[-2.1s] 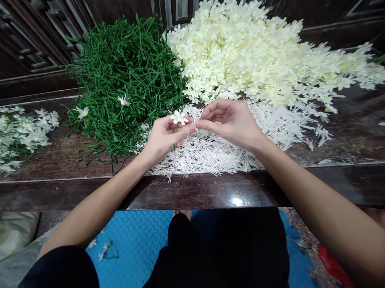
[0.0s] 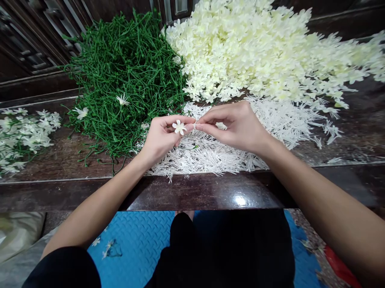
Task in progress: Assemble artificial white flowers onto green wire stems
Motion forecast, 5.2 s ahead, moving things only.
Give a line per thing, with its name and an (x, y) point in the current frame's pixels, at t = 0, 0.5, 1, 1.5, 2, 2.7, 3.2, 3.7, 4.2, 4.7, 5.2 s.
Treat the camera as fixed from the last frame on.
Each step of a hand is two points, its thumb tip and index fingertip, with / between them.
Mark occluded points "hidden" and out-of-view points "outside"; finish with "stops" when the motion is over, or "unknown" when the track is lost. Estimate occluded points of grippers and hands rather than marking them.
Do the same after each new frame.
green wire stem with white blossom: (179, 129) (179, 127) (178, 127) (180, 129) (180, 130) (180, 130) (174, 128) (176, 130) (177, 128) (182, 117) (179, 128)
left hand: (200, 129)/(197, 126) (200, 130)/(193, 122) (199, 126)/(192, 123) (203, 130)/(196, 125) (203, 127)/(196, 123) (203, 125)/(195, 123) (194, 119)/(191, 124) (194, 122)/(191, 126) (194, 120)/(190, 123) (194, 126)/(181, 102) (206, 135)/(194, 129)
right hand: (194, 129)/(194, 134) (192, 132)/(190, 129) (197, 131)/(198, 125) (198, 128)/(194, 133) (193, 128)/(195, 131) (195, 126)/(197, 128) (192, 141)/(192, 116) (189, 136)/(189, 124) (191, 129)/(198, 129) (196, 127)/(203, 127) (198, 135)/(199, 127)

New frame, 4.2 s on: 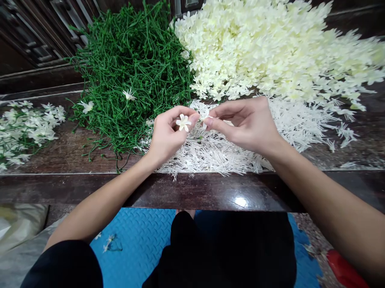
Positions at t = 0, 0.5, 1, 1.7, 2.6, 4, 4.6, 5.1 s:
green wire stem with white blossom: (183, 125) (189, 114) (186, 125) (190, 109) (191, 116) (31, 15) (72, 98) (72, 98)
small white artificial flower: (204, 118) (208, 119) (209, 121) (209, 118) (207, 126) hidden hidden hidden
branched green wire stem: hidden hidden hidden hidden hidden hidden (184, 119) (195, 127)
left hand: (203, 117)/(198, 120) (202, 123)/(189, 98) (214, 134)/(202, 127) (196, 118)/(200, 119) (198, 123)/(201, 129) (158, 89)/(165, 70) (180, 118)/(187, 116) (190, 111)/(192, 110)
right hand: (199, 126)/(206, 127) (204, 125)/(211, 125) (206, 132)/(208, 125) (205, 129)/(211, 124) (206, 131)/(204, 133) (209, 113)/(205, 117) (228, 102)/(226, 100) (229, 106)/(223, 106)

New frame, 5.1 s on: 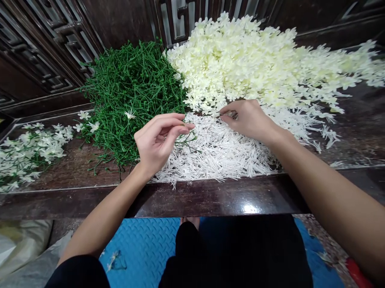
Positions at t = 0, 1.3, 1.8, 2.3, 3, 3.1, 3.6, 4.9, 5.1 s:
branched green wire stem: (187, 140) (179, 143) (184, 145) stops
left hand: (182, 127)/(184, 126) (200, 140)/(196, 132) (192, 129)/(192, 131) (192, 132)/(191, 131) (193, 132)/(190, 130) (195, 132)/(191, 130) (196, 134)/(191, 130) (198, 135)/(193, 134) (197, 136)/(193, 135)
right hand: (220, 117)/(215, 118) (201, 143)/(195, 142) (201, 136)/(196, 133) (198, 133)/(203, 133) (197, 137)/(201, 132) (196, 137)/(201, 133) (198, 134)/(199, 134) (196, 143)/(193, 126) (193, 149)/(190, 131)

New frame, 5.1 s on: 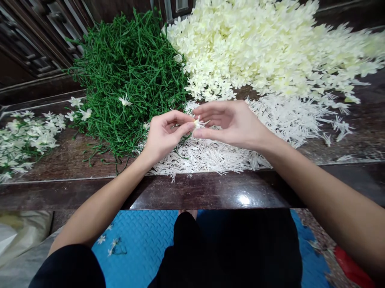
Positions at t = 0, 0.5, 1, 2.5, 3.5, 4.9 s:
branched green wire stem: (183, 138) (183, 129) (178, 128) (190, 123) (191, 123) (166, 116)
small white artificial flower: (198, 123) (205, 116) (207, 114) (201, 121) (201, 128) (171, 101)
left hand: (200, 125)/(195, 124) (189, 121)/(192, 106) (179, 101)/(173, 97) (195, 124)/(195, 123) (197, 126)/(194, 133) (195, 117)/(176, 116)
right hand: (194, 139)/(192, 119) (200, 124)/(205, 122) (199, 122)/(206, 120) (200, 126)/(201, 128) (205, 128)/(200, 136) (215, 110)/(210, 113)

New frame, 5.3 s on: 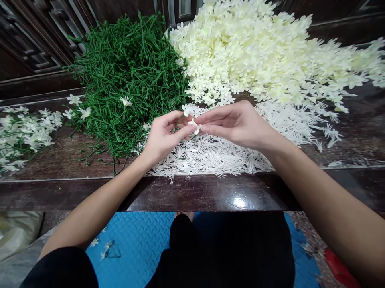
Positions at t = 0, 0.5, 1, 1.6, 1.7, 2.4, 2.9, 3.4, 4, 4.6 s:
branched green wire stem: (180, 121) (177, 126) (181, 126) (180, 126) (181, 126) (180, 128) (180, 128) (180, 127) (182, 129) (185, 132)
small white artificial flower: (188, 110) (189, 118) (188, 118) (186, 118) (188, 119) (185, 120) (186, 121) (187, 120) (190, 123) (190, 111)
left hand: (199, 129)/(192, 124) (199, 130)/(193, 128) (200, 130)/(193, 129) (202, 132)/(192, 129) (204, 134)/(192, 131) (202, 130)/(194, 130) (202, 130)/(197, 129) (202, 130)/(194, 120) (201, 133)/(195, 116) (194, 114)/(175, 114)
right hand: (198, 133)/(193, 126) (205, 131)/(202, 126) (212, 133)/(211, 138) (204, 131)/(205, 133) (202, 133)/(204, 135) (201, 132)/(203, 126) (198, 132)/(198, 135) (199, 137)/(195, 121) (197, 134)/(199, 135) (197, 138)/(198, 138)

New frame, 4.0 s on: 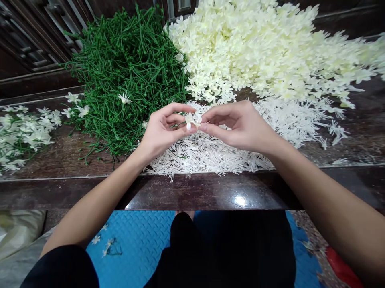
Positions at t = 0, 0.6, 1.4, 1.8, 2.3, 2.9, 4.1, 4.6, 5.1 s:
branched green wire stem: (182, 126) (185, 130) (190, 116) (192, 119) (193, 120) (193, 121) (189, 124) stops
small white artificial flower: (189, 120) (190, 108) (180, 104) (187, 104) (191, 105) (194, 107) (191, 107) stops
small white artificial flower: (198, 122) (198, 128) (205, 118) (205, 117) (204, 119) (201, 121) (198, 125) (197, 125) (197, 122)
left hand: (201, 130)/(195, 113) (194, 111)/(175, 112) (198, 130)/(195, 126) (190, 126)/(197, 125) (192, 128)/(197, 128) (196, 127)/(196, 131) (194, 129)/(195, 135) (194, 130)/(195, 136) (193, 126)/(196, 131)
right hand: (197, 132)/(199, 132) (197, 136)/(198, 136) (200, 125)/(204, 124) (201, 125)/(204, 125) (202, 129)/(206, 128) (201, 132)/(202, 133) (197, 134)/(198, 137) (199, 131)/(198, 137) (201, 128)/(196, 133)

